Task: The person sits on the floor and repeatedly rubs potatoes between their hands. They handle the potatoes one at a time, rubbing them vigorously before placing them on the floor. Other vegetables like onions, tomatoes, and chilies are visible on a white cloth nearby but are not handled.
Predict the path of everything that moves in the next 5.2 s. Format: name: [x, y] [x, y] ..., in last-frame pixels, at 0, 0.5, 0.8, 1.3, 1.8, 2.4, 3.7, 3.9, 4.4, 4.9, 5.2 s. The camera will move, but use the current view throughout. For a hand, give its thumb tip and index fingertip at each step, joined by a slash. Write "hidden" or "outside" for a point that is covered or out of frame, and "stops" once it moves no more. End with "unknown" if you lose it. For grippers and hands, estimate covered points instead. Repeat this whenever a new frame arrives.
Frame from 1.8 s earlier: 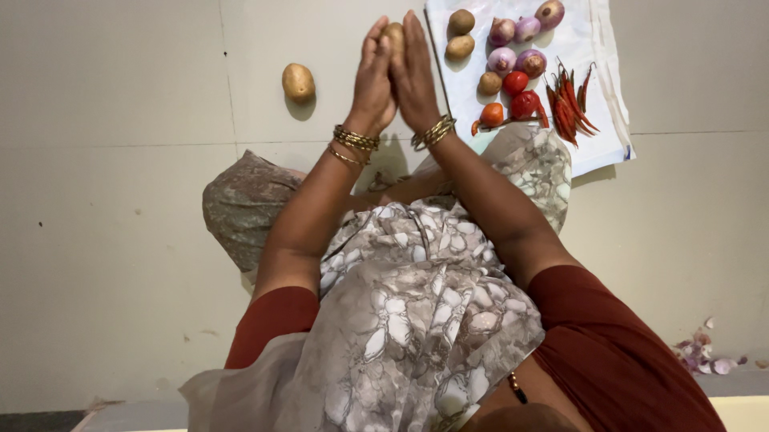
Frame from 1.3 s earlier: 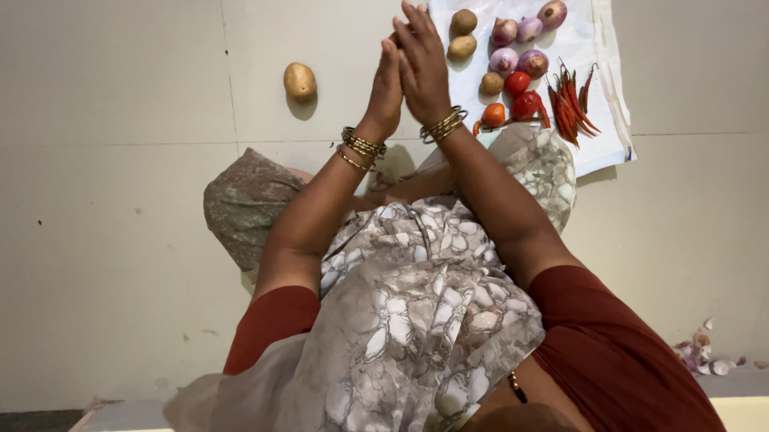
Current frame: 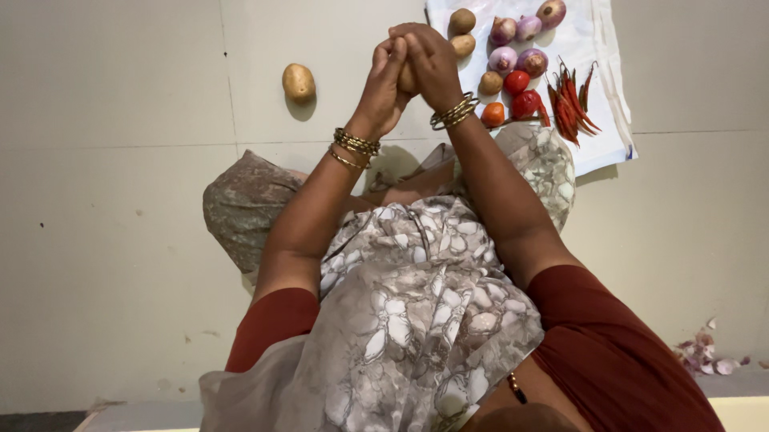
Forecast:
large tan potato: [408, 72] [409, 61] [382, 38] [408, 58] [402, 56] [396, 48] [381, 45] [379, 44] [403, 71] [385, 50] [397, 73]
left hand: [392, 44]/[405, 41] [402, 48]/[403, 36] [357, 36]/[375, 20] [410, 50]/[402, 39] [394, 45]/[397, 32] [365, 36]/[402, 24] [366, 37]/[382, 33] [361, 37]/[381, 27] [379, 41]/[402, 43] [360, 34]/[384, 31] [352, 40]/[398, 52]
right hand: [406, 37]/[394, 33] [429, 37]/[408, 31] [380, 71]/[371, 46] [421, 39]/[406, 33] [413, 46]/[405, 33] [386, 63]/[382, 41] [387, 72]/[378, 36] [383, 74]/[377, 39] [410, 44]/[396, 35] [385, 74]/[382, 40] [424, 46]/[394, 44]

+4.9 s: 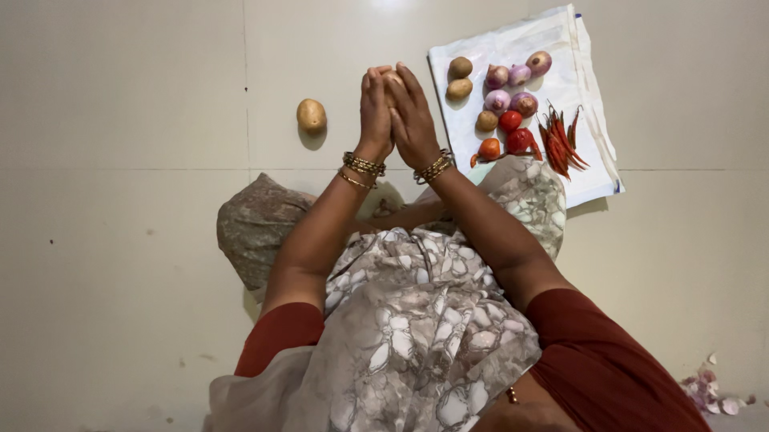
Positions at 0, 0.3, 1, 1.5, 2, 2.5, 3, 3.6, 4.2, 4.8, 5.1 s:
large tan potato: [390, 85] [401, 106] [378, 80] [426, 110] [385, 85] [418, 117] [385, 98] [392, 99] [417, 102] stops
left hand: [368, 71]/[390, 68] [360, 76]/[403, 87] [346, 61]/[375, 60] [429, 98]/[421, 83] [361, 65]/[391, 81] [422, 112]/[417, 93] [373, 80]/[379, 80] [385, 85]/[390, 81] [419, 93]/[419, 84] [425, 97]/[431, 87] [428, 99]/[423, 80]
right hand: [391, 106]/[389, 76] [426, 82]/[399, 80] [380, 121]/[372, 97] [438, 78]/[417, 68] [382, 118]/[379, 86] [437, 86]/[419, 78] [385, 124]/[381, 91] [393, 117]/[391, 84] [428, 80]/[424, 61] [416, 85]/[411, 64] [438, 68]/[416, 60]

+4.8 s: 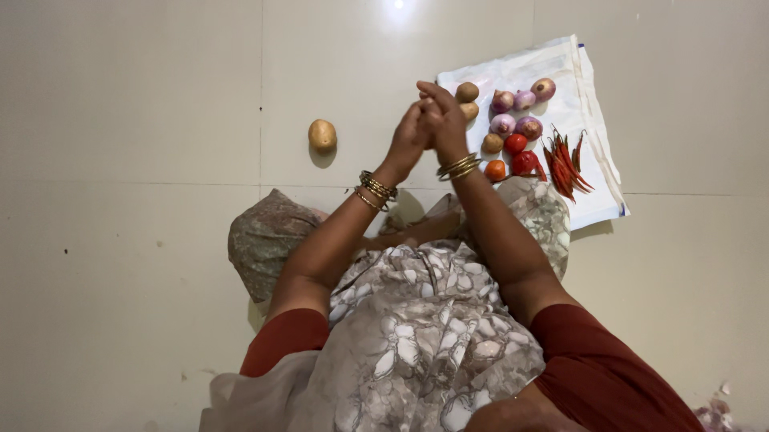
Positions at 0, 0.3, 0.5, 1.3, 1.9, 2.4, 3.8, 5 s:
large tan potato: [428, 120] [428, 119] [400, 108] [431, 130] [429, 123] [427, 118] [460, 105] hidden
left hand: [432, 114]/[438, 105] [435, 117]/[430, 99] [389, 94]/[394, 86] [434, 123]/[426, 103] [392, 94]/[413, 88] [431, 109]/[422, 95] [492, 110]/[482, 97] [473, 134]/[453, 99]
right hand: [423, 103]/[419, 84] [444, 88]/[424, 80] [404, 117]/[411, 89] [445, 93]/[423, 93] [408, 117]/[412, 85] [446, 93]/[444, 76] [485, 90]/[453, 82] [468, 61]/[450, 73]

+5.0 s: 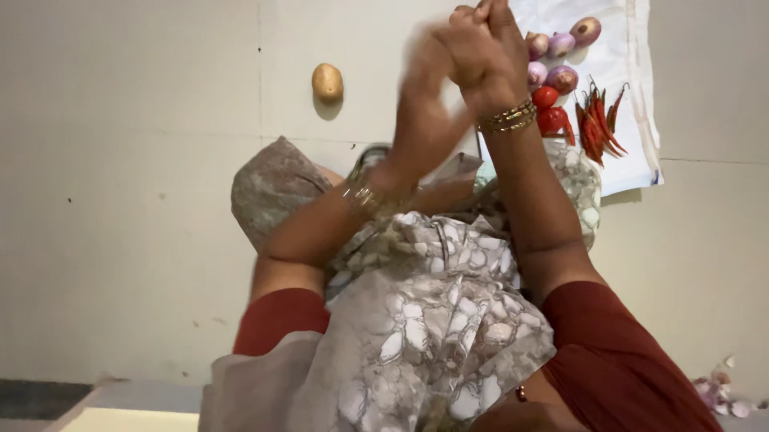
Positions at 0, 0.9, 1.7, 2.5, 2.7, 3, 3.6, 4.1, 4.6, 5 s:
large tan potato: hidden hidden [462, 75] [445, 56] [444, 61] [433, 51] [456, 79] [425, 42] [457, 71] [418, 40]
left hand: [507, 93]/[487, 48] [460, 43]/[470, 24] [475, 81]/[466, 49] [449, 54]/[449, 38] [447, 54]/[445, 28] [426, 41]/[427, 25] [467, 70]/[454, 51] [408, 22]/[429, 16] [454, 53]/[463, 38] [409, 21]/[410, 9]
right hand: [505, 3]/[482, 19] [488, 19]/outside [475, 31]/[456, 15] [455, 47]/[446, 27] [463, 42]/[451, 29] [445, 48]/[443, 28] [482, 29]/[451, 36] [424, 66]/[434, 22] [489, 23]/[475, 2] [423, 65]/[444, 20]

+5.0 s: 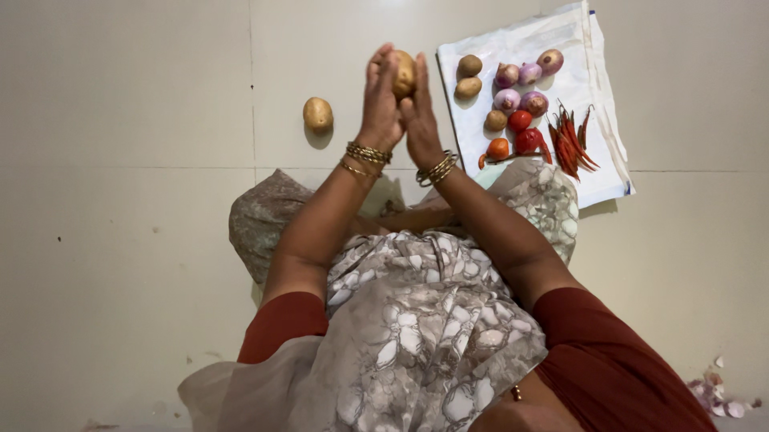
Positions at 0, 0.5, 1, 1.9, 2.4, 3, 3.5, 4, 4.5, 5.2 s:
large tan potato: [400, 73] [431, 91] [412, 82] [423, 88] [422, 91] [389, 68] [441, 102] [391, 74] [443, 108] [397, 78]
left hand: [391, 57]/[391, 47] [429, 78]/[429, 64] [403, 60]/[404, 47] [417, 70]/[422, 62] [414, 74]/[424, 65] [372, 58]/[384, 48] [435, 90]/[439, 78] [370, 60]/[387, 50] [448, 103]/[450, 84] [372, 54]/[411, 51]
right hand: [406, 96]/[422, 55] [451, 64]/[439, 44] [415, 98]/[413, 58] [429, 72]/[432, 44] [433, 73]/[439, 41] [391, 111]/[392, 69] [458, 64]/[447, 42] [394, 114]/[392, 72] [451, 68]/[433, 56] [402, 94]/[402, 63]

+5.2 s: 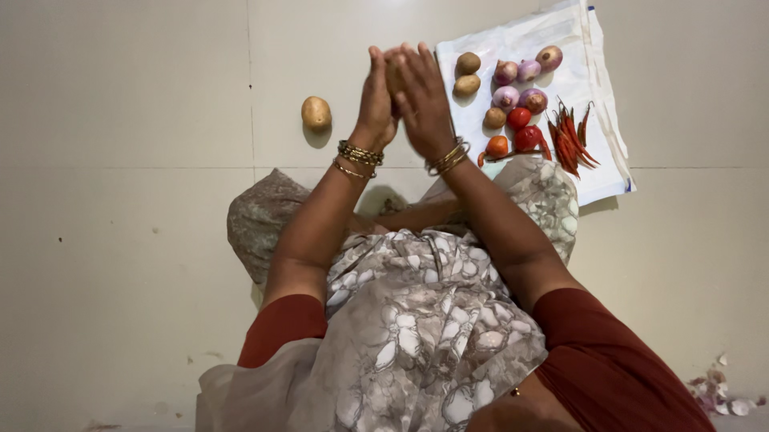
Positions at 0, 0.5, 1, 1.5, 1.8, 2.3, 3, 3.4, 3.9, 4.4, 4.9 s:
large tan potato: [395, 76] [425, 88] [411, 78] [434, 96] [381, 62] [446, 106] [415, 91] [417, 84] [410, 102] [404, 86] hidden
left hand: [370, 51]/[409, 48] [422, 71]/[422, 57] [391, 65]/[414, 53] [444, 90]/[436, 72] [379, 52]/[378, 45] [447, 99]/[448, 78] [408, 69]/[421, 64] [394, 69]/[416, 60] [389, 69]/[418, 78] [375, 66]/[408, 68] [379, 62]/[398, 82]
right hand: [400, 92]/[399, 60] [438, 65]/[431, 43] [409, 86]/[420, 46] [464, 54]/[450, 34] [392, 110]/[396, 63] [483, 47]/[479, 28] [422, 81]/[416, 52] [441, 63]/[422, 54] [400, 126]/[407, 69] [356, 148]/[344, 142] [390, 92]/[388, 64]

